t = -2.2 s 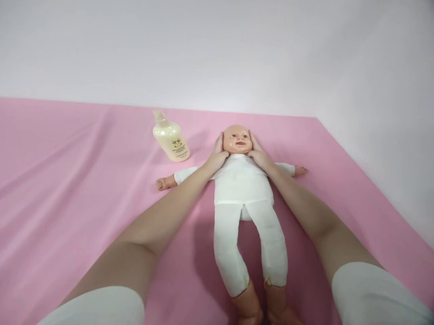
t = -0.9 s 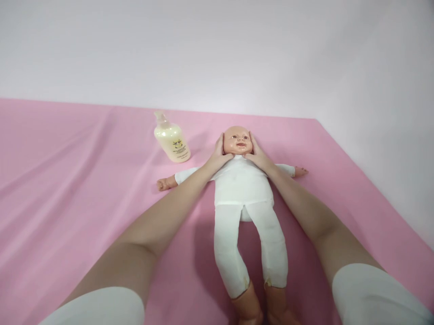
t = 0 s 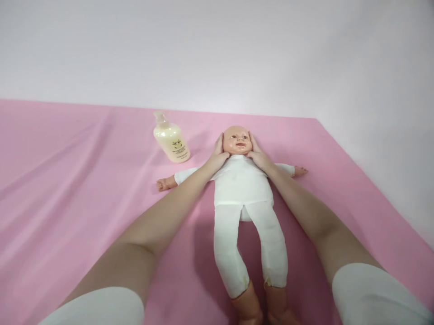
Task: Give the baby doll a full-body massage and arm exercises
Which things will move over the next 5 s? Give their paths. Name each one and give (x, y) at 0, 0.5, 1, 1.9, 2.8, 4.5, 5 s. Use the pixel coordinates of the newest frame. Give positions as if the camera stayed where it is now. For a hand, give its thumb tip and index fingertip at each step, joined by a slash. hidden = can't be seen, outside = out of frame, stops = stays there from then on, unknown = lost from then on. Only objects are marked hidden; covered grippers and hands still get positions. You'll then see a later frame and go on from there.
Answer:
left hand: (230, 156)/(225, 133) (232, 153)/(225, 132) (230, 148)/(227, 131) (240, 155)/(221, 132) (236, 154)/(220, 133) unknown

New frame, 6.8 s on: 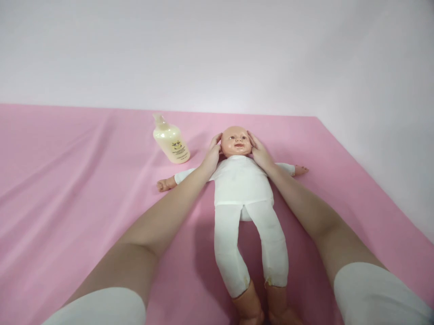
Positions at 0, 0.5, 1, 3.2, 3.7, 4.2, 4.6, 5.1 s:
left hand: (227, 144)/(223, 134) (225, 155)/(223, 134) (227, 157)/(224, 134) unknown
right hand: (244, 144)/(245, 129) (245, 150)/(245, 130) (247, 154)/(245, 130) unknown

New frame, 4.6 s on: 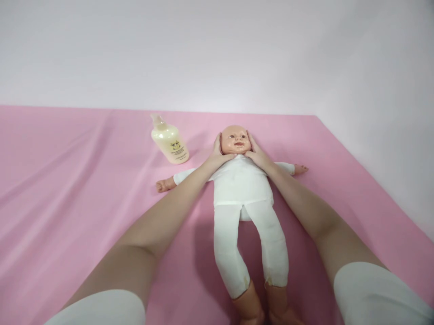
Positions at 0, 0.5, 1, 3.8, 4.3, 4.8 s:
left hand: (236, 156)/(219, 132) (237, 156)/(219, 131) (237, 156)/(220, 131) (230, 149)/(222, 133) (228, 156)/(221, 132) unknown

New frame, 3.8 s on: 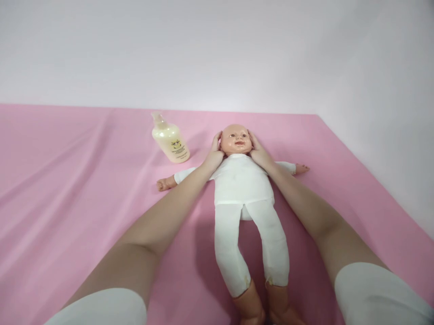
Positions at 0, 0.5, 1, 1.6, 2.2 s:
right hand: (243, 149)/(246, 129) (244, 155)/(247, 130) (242, 154)/(247, 128) (241, 153)/(241, 128) (246, 138)/(241, 127)

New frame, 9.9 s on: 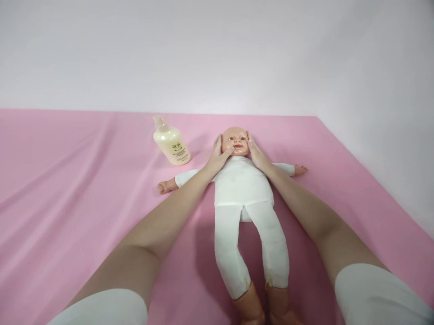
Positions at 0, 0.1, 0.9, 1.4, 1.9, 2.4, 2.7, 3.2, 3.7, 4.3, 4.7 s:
right hand: (249, 139)/(245, 128) (248, 140)/(246, 129) (246, 153)/(248, 137) (253, 180)/(245, 166) (241, 203)/(233, 200) (246, 192)/(240, 175) (240, 188)/(236, 169) (231, 212)/(223, 205) (233, 198)/(229, 206) (236, 189)/(230, 171) (237, 192)/(242, 172)

